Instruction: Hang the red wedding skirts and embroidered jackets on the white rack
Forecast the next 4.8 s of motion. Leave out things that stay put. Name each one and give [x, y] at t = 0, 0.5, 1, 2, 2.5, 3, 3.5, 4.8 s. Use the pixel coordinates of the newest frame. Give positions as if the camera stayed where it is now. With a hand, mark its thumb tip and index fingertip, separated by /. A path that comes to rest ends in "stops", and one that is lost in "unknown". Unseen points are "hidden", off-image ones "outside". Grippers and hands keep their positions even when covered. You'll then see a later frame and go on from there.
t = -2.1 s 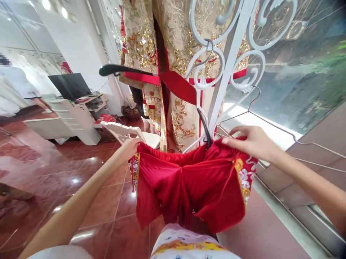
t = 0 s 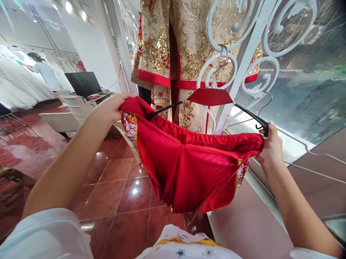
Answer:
red embroidered pleated skirt: [187, 164] [197, 173] [201, 171] [211, 167] [199, 163] [198, 163] [201, 158] [190, 159]
red-brown hanger with black arms: [210, 96] [208, 97] [207, 97] [206, 96] [212, 96] [219, 96] [220, 97] [208, 97]

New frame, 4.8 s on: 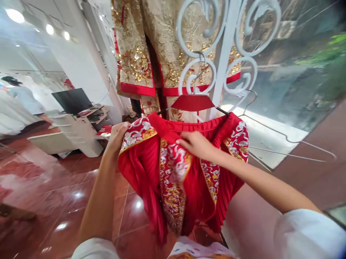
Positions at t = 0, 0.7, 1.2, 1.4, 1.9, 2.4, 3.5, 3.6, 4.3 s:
red embroidered pleated skirt: [184, 169] [188, 173] [192, 171] [192, 173] [192, 172] [194, 176] [189, 177] [189, 177] [193, 173]
left hand: [130, 124]/[136, 131] [233, 107]/[232, 109] [230, 108]/[233, 108] [227, 114]/[240, 104] [156, 120]/[153, 124] [156, 120]/[157, 114] [147, 94]/[148, 110] [140, 92]/[144, 107] [160, 123]/[163, 115]
right hand: [179, 139]/[182, 140] [248, 110]/[239, 115] [243, 125]/[233, 123] [247, 131]/[238, 124] [255, 123]/[259, 131] [259, 122]/[262, 132] [230, 104]/[227, 112] [232, 103]/[227, 111] [247, 110]/[241, 106]

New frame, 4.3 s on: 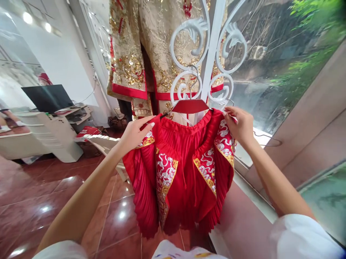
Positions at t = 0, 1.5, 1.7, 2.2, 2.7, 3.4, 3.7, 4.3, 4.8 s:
red embroidered pleated skirt: [181, 169] [186, 170] [184, 168] [180, 162] [178, 162] [178, 156] [179, 154] [178, 157] [179, 159]
left hand: [153, 123]/[155, 116] [176, 167]/[164, 153] [168, 165]/[163, 155] [176, 176]/[174, 162] [174, 172]/[168, 160] [169, 187]/[169, 187] [170, 193]/[173, 198] [181, 197]/[180, 199] [179, 201]/[180, 204]
right hand: [225, 116]/[222, 112] [235, 159]/[245, 147] [198, 170]/[214, 157] [193, 168]/[192, 159] [190, 171]/[198, 161] [191, 177]/[192, 178] [195, 185]/[196, 198] [182, 195]/[181, 194] [181, 198]/[181, 204]

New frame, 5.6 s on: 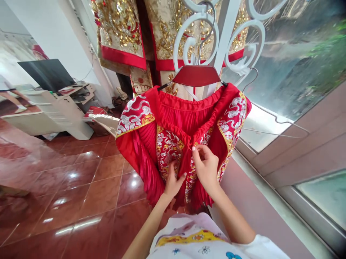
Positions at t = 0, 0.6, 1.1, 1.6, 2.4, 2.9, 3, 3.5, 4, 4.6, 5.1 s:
red embroidered pleated skirt: [184, 144] [184, 143] [186, 142] [185, 139] [182, 138] [184, 136] [184, 136] [184, 138] [185, 138] [185, 146] [185, 149]
left hand: [182, 171]/[179, 162] [177, 169]/[180, 166] [192, 183]/[193, 184] [188, 170]/[191, 171] [185, 163]/[180, 156] [171, 169]/[176, 170] [165, 168]/[174, 173] [125, 174]/[145, 184] [181, 174]/[182, 165] [129, 141]/[131, 141] [181, 142]/[178, 134]
right hand: [193, 148]/[192, 150] [200, 155]/[199, 151] [188, 176]/[186, 176] [197, 170]/[193, 171] [186, 180]/[186, 184] [188, 178]/[187, 183] [190, 177]/[188, 182] [204, 168]/[203, 173] [189, 174]/[188, 180] [241, 140]/[242, 141] [211, 133]/[210, 129]

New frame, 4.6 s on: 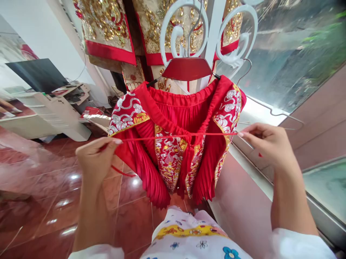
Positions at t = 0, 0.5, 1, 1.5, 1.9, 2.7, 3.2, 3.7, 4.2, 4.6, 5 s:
red embroidered pleated skirt: [178, 142] [178, 145] [178, 148] [175, 145] [175, 149] [177, 144] [178, 147] stops
left hand: [120, 140]/[123, 139] [174, 138]/[171, 130] [184, 122]/[180, 118] [157, 126]/[158, 127] [171, 102]/[170, 103] [169, 114]/[171, 119] [180, 112]/[174, 116] [185, 111]/[180, 109] [168, 111]/[163, 105] [171, 94]/[171, 92] [156, 108]/[161, 100]
right hand: [235, 134]/[236, 135] [204, 128]/[204, 124] [196, 116]/[195, 122] [212, 117]/[210, 118] [190, 101]/[184, 103] [199, 108]/[198, 111] [197, 105]/[199, 110] [209, 100]/[206, 98] [210, 112]/[216, 120] [215, 86]/[211, 96] [241, 90]/[235, 92]

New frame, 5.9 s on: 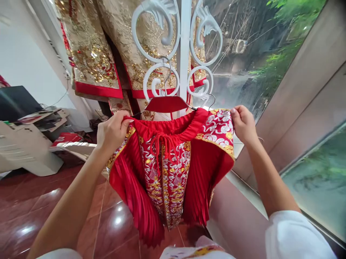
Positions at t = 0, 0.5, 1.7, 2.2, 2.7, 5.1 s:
red embroidered pleated skirt: [169, 169] [173, 170] [169, 168] [170, 169] [163, 158] [163, 158]
left hand: [131, 120]/[130, 118] [130, 124]/[132, 118] [128, 127]/[128, 125] [122, 139]/[113, 132] [164, 186]/[161, 176] unknown
right hand: [230, 110]/[230, 118] [221, 113]/[216, 116] [212, 117]/[209, 123] [223, 127]/[217, 122] [214, 206]/[218, 197] unknown

